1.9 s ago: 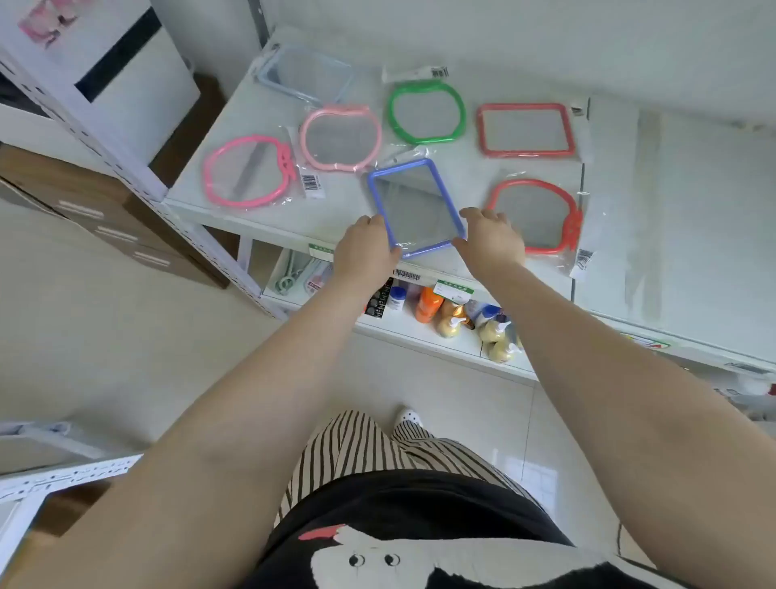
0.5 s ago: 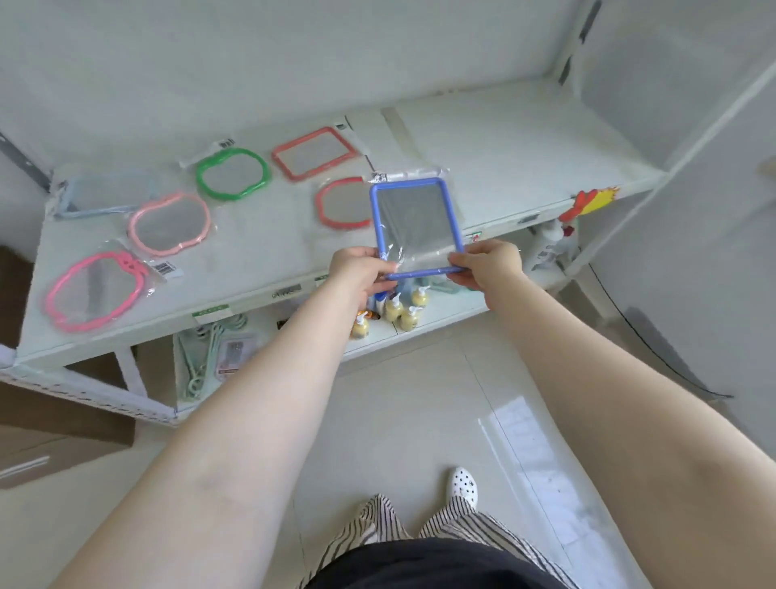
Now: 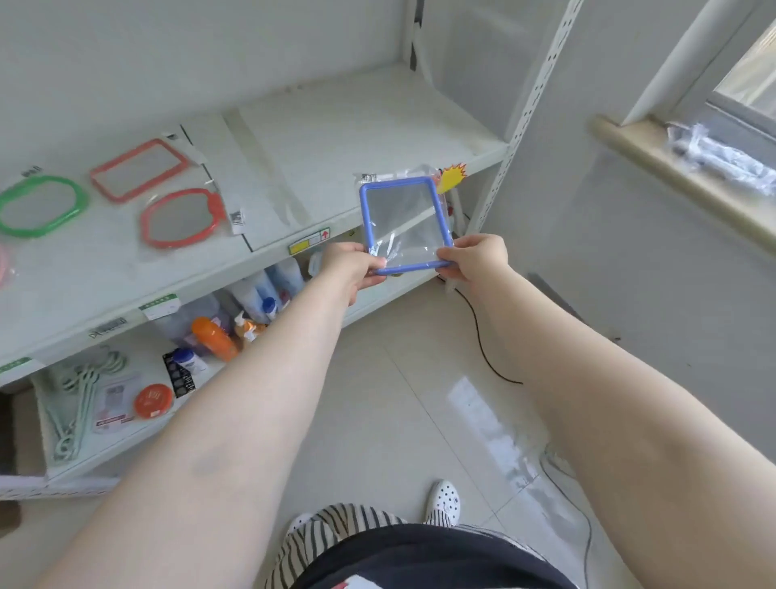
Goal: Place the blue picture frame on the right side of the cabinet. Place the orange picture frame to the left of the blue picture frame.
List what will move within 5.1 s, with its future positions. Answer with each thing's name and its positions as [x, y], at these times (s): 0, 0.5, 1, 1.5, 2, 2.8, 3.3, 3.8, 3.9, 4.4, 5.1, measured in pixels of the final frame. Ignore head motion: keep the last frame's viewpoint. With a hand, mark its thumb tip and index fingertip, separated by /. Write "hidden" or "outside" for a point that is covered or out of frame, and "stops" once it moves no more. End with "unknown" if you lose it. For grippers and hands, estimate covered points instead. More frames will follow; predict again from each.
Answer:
blue rectangular frame: [406, 225] [472, 193] [482, 134] [453, 91] [433, 89] [402, 92] stops
left hand: [385, 266]/[371, 251] [461, 223]/[449, 215] [469, 149]/[459, 144] [449, 103]/[436, 103] [440, 102]/[422, 102] [405, 104]/[392, 101] [403, 104]/[390, 102] [413, 96]/[398, 87] [411, 103]/[397, 93] [362, 156]/[346, 141] [221, 296]/[191, 275]
right hand: [436, 254]/[449, 249] [507, 215]/[517, 212] [510, 147]/[519, 145] [483, 94]/[492, 92] [461, 89]/[470, 83] [427, 98]/[426, 95] [427, 98]/[431, 91] [434, 88]/[431, 80] [429, 94]/[422, 86] [388, 135]/[372, 126] [273, 244]/[251, 230]

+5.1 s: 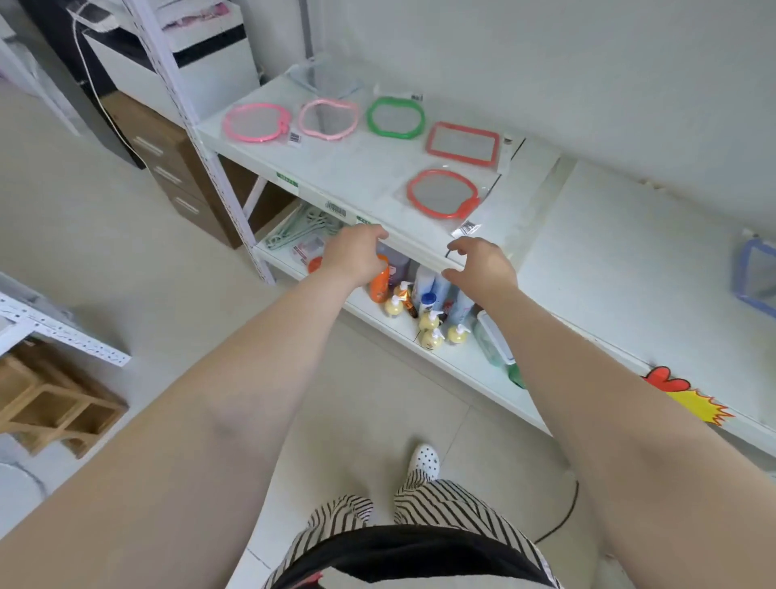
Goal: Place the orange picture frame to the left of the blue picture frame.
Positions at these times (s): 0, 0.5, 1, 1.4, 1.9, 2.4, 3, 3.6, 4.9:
orange rectangular frame: [463, 145] [463, 145] [463, 145] [463, 145] [463, 145] [464, 149] [459, 117] [421, 184] [658, 415]
left hand: [378, 258]/[383, 229] [355, 205]/[360, 181] [342, 158]/[353, 140] [365, 140]/[382, 127] [419, 135]/[412, 138] [437, 146]/[432, 153] [435, 131]/[431, 129] [378, 174]/[387, 175] [589, 401]/[605, 390]
right hand: [448, 267]/[451, 244] [407, 206]/[409, 187] [394, 172]/[403, 158] [425, 165]/[441, 155] [478, 152]/[497, 148] [481, 156]/[487, 166] [459, 136]/[447, 135] [412, 195]/[410, 211] [645, 482]/[658, 481]

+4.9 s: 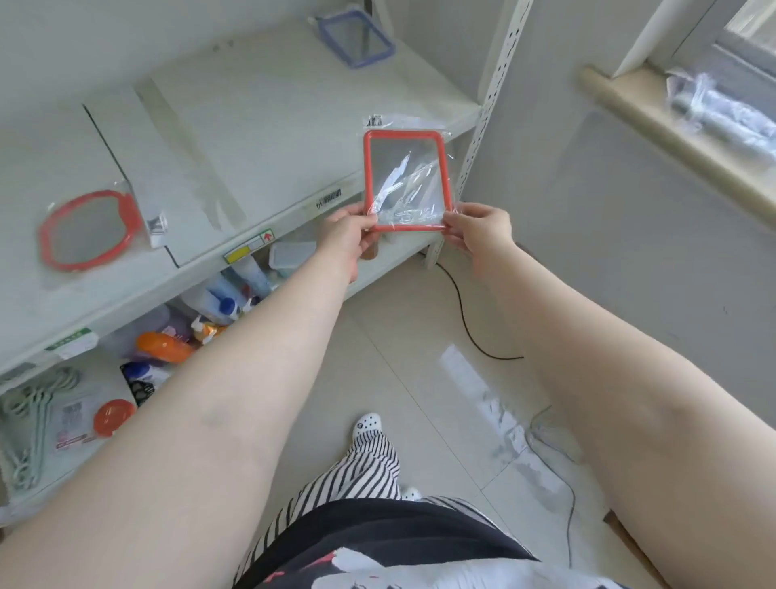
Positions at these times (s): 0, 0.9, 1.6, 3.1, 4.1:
orange rectangular frame: [407, 180] [386, 67] [318, 18] [311, 47] [317, 29]
left hand: [377, 221]/[374, 204] [374, 109]/[363, 104] [305, 50]/[290, 52] [328, 77]/[287, 61] [318, 80]/[297, 64]
right hand: [446, 221]/[448, 212] [422, 95]/[417, 91] [350, 38]/[350, 40] [352, 57]/[358, 59] [348, 67]/[342, 54]

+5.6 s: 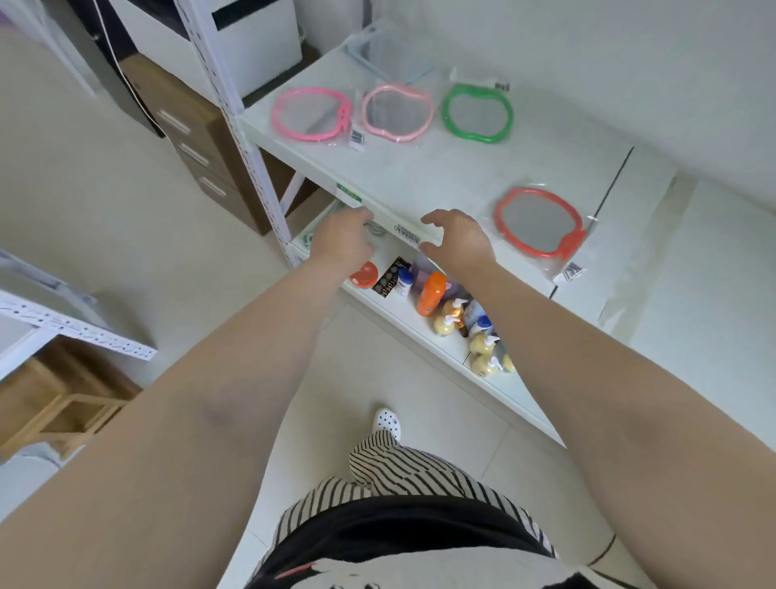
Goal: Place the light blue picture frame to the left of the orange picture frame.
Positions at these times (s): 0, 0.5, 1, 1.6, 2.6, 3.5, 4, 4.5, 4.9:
light blue rectangular frame: [389, 56] [389, 56] [389, 56] [389, 56] [384, 39] [391, 22] [380, 114] [444, 244] [531, 397]
left hand: [365, 241]/[371, 213] [343, 155]/[346, 126] [292, 79]/[306, 59] [321, 46]/[323, 33] [349, 39]/[351, 43] [361, 31]/[352, 27] [327, 119]/[345, 111] [388, 235]/[411, 220] [469, 384]/[487, 360]
right hand: [426, 241]/[424, 217] [397, 161]/[401, 141] [355, 105]/[368, 88] [381, 67]/[396, 59] [381, 60]/[379, 65] [414, 40]/[416, 32] [369, 143]/[385, 147] [419, 293]/[430, 297] [514, 465]/[531, 476]

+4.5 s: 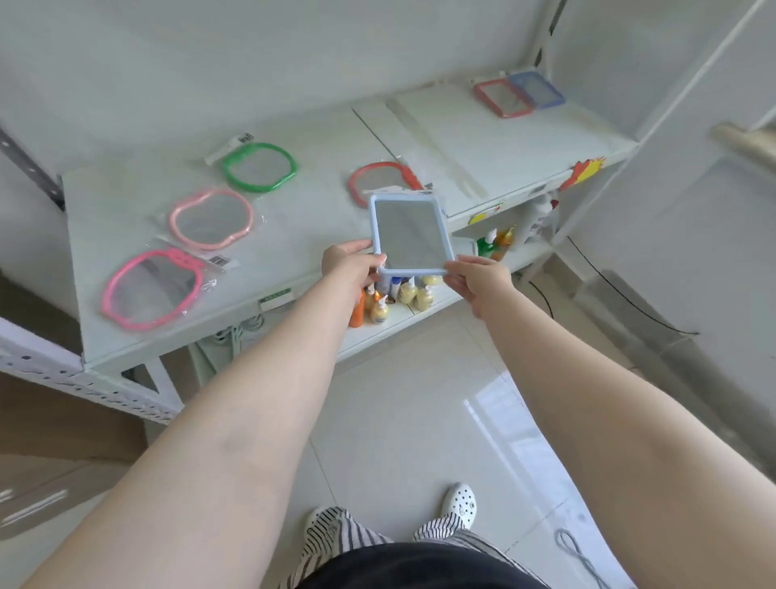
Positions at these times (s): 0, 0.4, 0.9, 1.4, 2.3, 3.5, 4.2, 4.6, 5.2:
orange rectangular frame: [502, 97] [502, 97] [502, 97] [502, 97] [502, 97] [502, 97] [495, 104] [493, 106] [489, 107]
light blue rectangular frame: [410, 233] [525, 245] [571, 200] [584, 151] [549, 113] [471, 114] [465, 109] stops
left hand: [386, 262]/[375, 244] [507, 272]/[490, 258] [551, 217]/[536, 206] [565, 165]/[552, 156] [551, 129]/[528, 127] [469, 127]/[455, 124] [488, 120]/[449, 106] [491, 117]/[453, 102] [496, 115]/[460, 98]
right hand: [445, 264]/[452, 258] [563, 272]/[572, 265] [605, 227]/[609, 222] [612, 174]/[616, 172] [584, 119]/[589, 114] [503, 121]/[498, 122] [509, 109]/[512, 97] [508, 110]/[510, 101] [530, 100]/[535, 89]

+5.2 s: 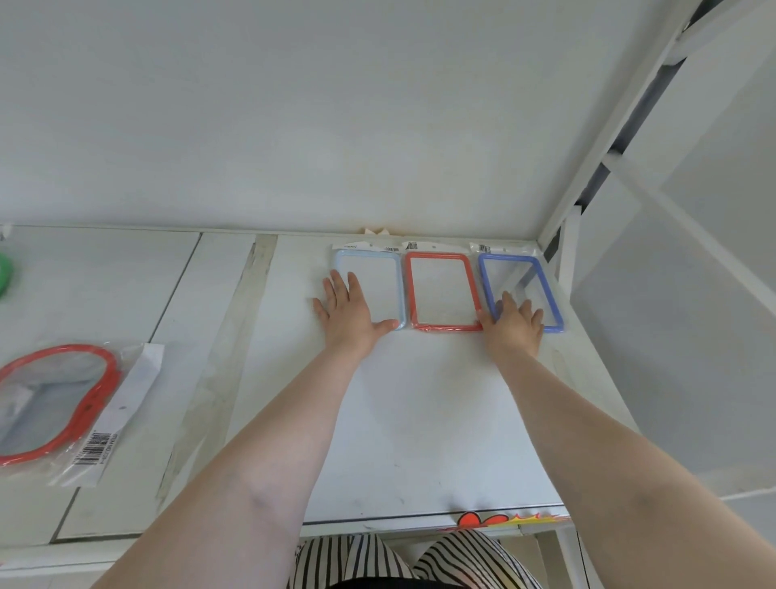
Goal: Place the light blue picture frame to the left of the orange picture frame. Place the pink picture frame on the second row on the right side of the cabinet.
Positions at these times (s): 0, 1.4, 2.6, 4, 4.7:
left hand: [396, 319]/[344, 272] [349, 381]/[352, 340] outside outside outside
right hand: [484, 310]/[508, 293] [415, 386]/[421, 352] outside outside outside

